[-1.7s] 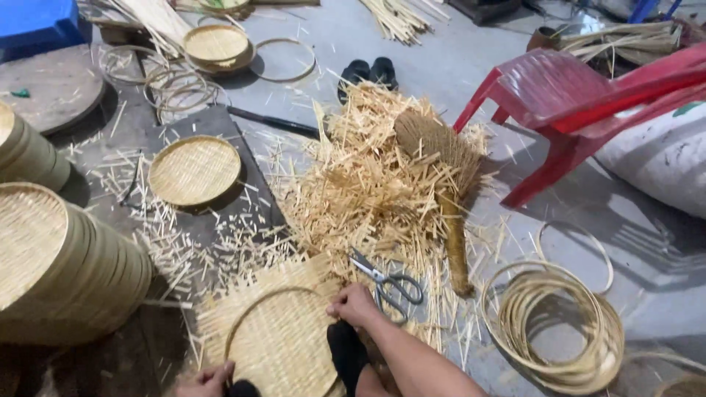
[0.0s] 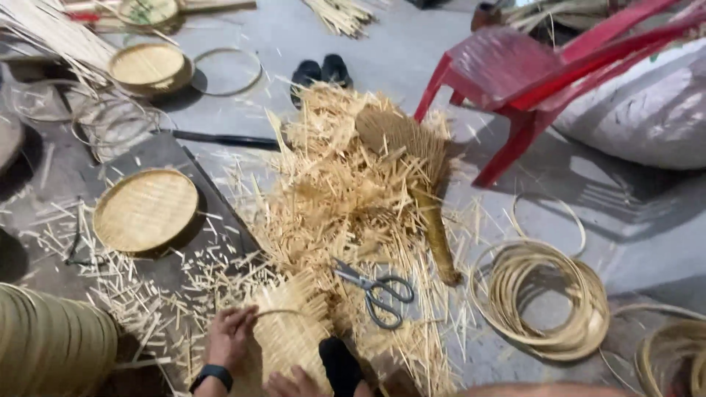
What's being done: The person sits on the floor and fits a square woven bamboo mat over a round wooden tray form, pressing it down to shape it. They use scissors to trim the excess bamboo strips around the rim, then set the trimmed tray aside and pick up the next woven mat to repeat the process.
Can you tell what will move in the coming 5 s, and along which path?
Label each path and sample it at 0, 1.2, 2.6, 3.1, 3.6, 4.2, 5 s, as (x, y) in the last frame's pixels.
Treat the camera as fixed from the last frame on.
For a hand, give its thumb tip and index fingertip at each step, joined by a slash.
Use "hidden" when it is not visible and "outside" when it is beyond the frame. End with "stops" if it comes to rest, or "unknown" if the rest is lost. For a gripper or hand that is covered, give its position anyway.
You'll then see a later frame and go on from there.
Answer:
metal scissors: (373, 290) (373, 290) (373, 290) (358, 286) (374, 313) (390, 360) (361, 340)
woven bamboo tray mat: (287, 331) (283, 353) hidden hidden (295, 395) (290, 389) outside
left hand: (251, 316)/(250, 310) (250, 318)/(249, 334) unknown

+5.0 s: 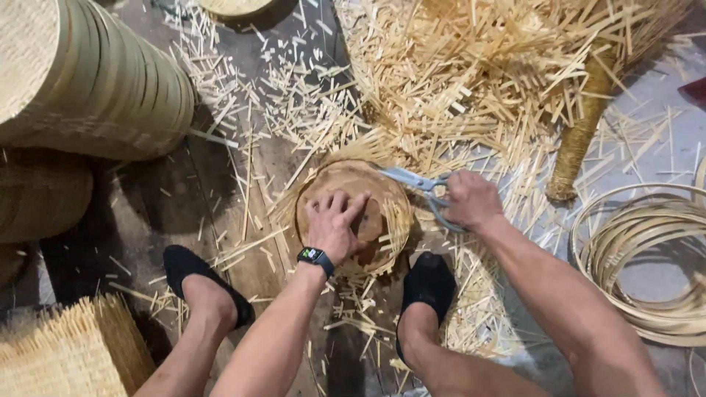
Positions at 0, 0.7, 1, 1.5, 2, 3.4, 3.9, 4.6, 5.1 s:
metal scissors: (426, 187) (418, 181) (407, 185) (414, 184) (423, 186) (399, 186) (407, 180) (398, 173) (403, 180)
round wooden tray form: (351, 214) (356, 218) (355, 225) (351, 223) (355, 221) (344, 232) (350, 229) (344, 227) (351, 232)
woven bamboo tray mat: (351, 212) (356, 218) (355, 225) (349, 223) (352, 221) (342, 232) (350, 229) (344, 227) (351, 232)
left hand: (364, 245)/(367, 193) (386, 246)/(371, 209) (376, 260)/(374, 221) (370, 248)/(376, 205) (370, 242)/(348, 180) (360, 259)/(356, 196) (377, 256)/(359, 207) (379, 252)/(353, 199) (371, 253)/(333, 196)
right hand: (441, 194)/(457, 195) (443, 189)/(452, 181) (432, 187)/(440, 179) (438, 198)/(436, 182) (443, 198)/(447, 194) (430, 183)/(428, 176) (427, 189)/(432, 166) (434, 169)/(430, 164) (434, 179)/(432, 163)

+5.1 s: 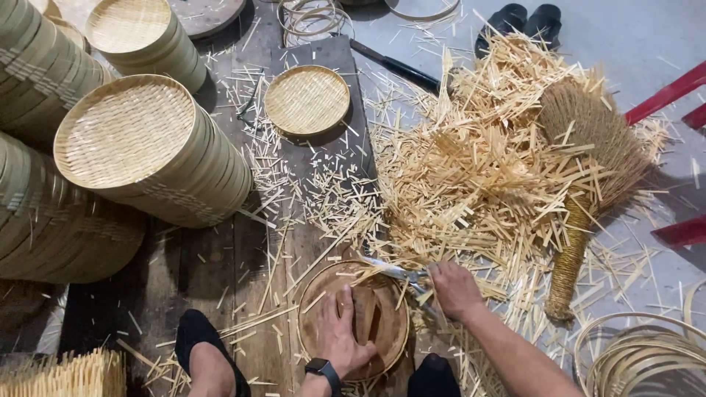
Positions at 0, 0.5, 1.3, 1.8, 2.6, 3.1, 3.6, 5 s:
metal scissors: (408, 277) (404, 278) (449, 257) (427, 264) (460, 281) stops
round wooden tray form: (354, 320) (355, 330) (349, 307) (350, 309) (355, 322) (354, 317) (353, 321) (365, 278)
woven bamboo tray mat: (354, 320) (356, 326) (349, 313) (350, 322) (348, 335) (351, 321) (352, 320) (351, 261)
left hand: (371, 345)/(343, 282) (360, 360)/(361, 287) (355, 354)/(367, 297) (352, 355)/(370, 302) (369, 272)/(354, 272) (310, 287)/(307, 286) (295, 289)/(310, 293) (325, 295)/(321, 271)
right hand: (436, 281)/(435, 266) (424, 290)/(427, 271) (449, 273)/(463, 270) (427, 294)/(434, 283) (391, 309)/(397, 310) (397, 314)/(401, 315) (407, 305)/(400, 314) (351, 310)/(376, 266)

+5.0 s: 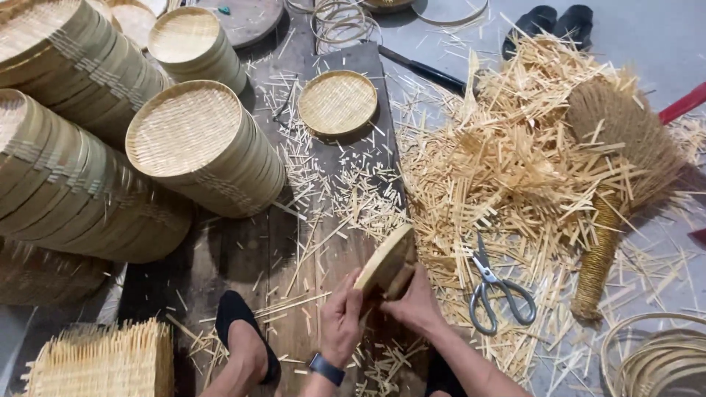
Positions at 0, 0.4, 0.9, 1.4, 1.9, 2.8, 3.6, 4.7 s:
round wooden tray form: (395, 271) (391, 256) (385, 255) (408, 290) (347, 288) stops
woven bamboo tray mat: (382, 258) (385, 242) (381, 240) (316, 268) (350, 290) (392, 254) (183, 138) hidden
woven bamboo tray mat: (97, 366) (97, 366) (97, 366) (97, 366) (97, 366) (97, 366) (97, 366) outside
left hand: (357, 289)/(354, 267) (356, 255)/(353, 244) (357, 242)/(358, 237) (260, 230)/(272, 254) (299, 248)/(309, 259) (369, 312)/(378, 296) (193, 172)/(201, 157) (209, 296)/(201, 276)
right hand: (381, 306)/(406, 265) (378, 287)/(406, 264) (374, 288)/(397, 261) (452, 307)/(432, 295) (423, 323)/(417, 326) (422, 331)/(422, 328) (424, 331)/(424, 330) (420, 321)/(420, 322)

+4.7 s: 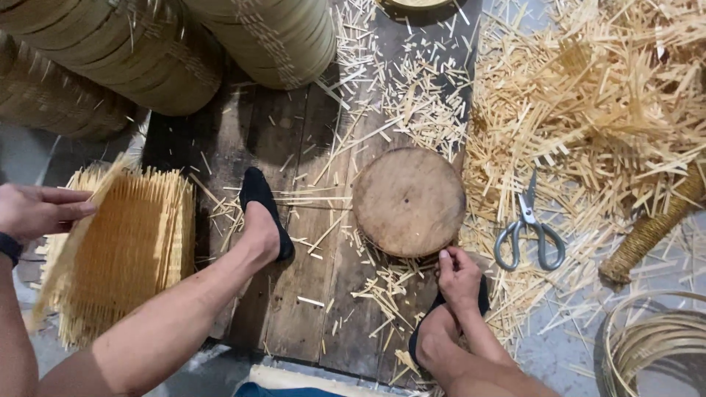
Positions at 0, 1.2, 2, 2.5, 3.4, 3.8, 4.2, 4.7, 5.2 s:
woven bamboo tray mat: (79, 240) (417, 212) (426, 203) stops
bamboo rim hoop: hidden hidden outside outside (434, 188) (435, 166) (424, 198) stops
left hand: (239, 173)/(232, 150) (357, 201)/(350, 197) (349, 194)/(323, 175) (359, 192)/(340, 168) (366, 155)/(370, 169) (355, 150)/(366, 156) (368, 190)/(365, 186) (370, 199)/(364, 189) (372, 200)/(367, 192)
right hand: (443, 253)/(443, 253) (462, 220)/(472, 213) (625, 380)/(668, 387) outside (525, 192)/(500, 206) (520, 190)/(515, 176) (483, 214)/(491, 207) (485, 217)/(494, 210) (483, 217)/(494, 212)

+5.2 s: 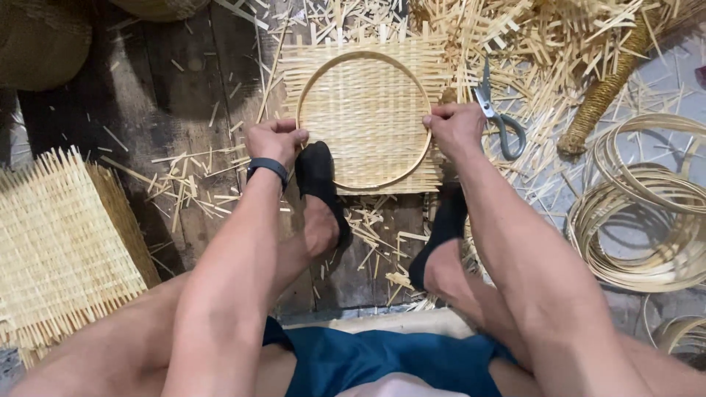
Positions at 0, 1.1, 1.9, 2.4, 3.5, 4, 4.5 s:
woven bamboo tray mat: (364, 115) (375, 97) (374, 88) (366, 116) (356, 121) (356, 124) (382, 58)
bamboo rim hoop: (363, 120) (373, 115) (369, 108) (366, 119) (356, 120) (356, 125) (382, 55)
left hand: (304, 133)/(296, 126) (356, 53)/(355, 42) (359, 47)/(356, 35) (358, 53)/(350, 71) (343, 56)/(339, 62) (309, 59)/(310, 91) (371, 35)/(340, 41)
right hand: (427, 118)/(436, 111) (355, 175)/(342, 130) (362, 120)/(356, 110) (374, 57)/(376, 53) (362, 36)/(364, 52) (323, 45)/(349, 67) (565, 100)/(577, 117)

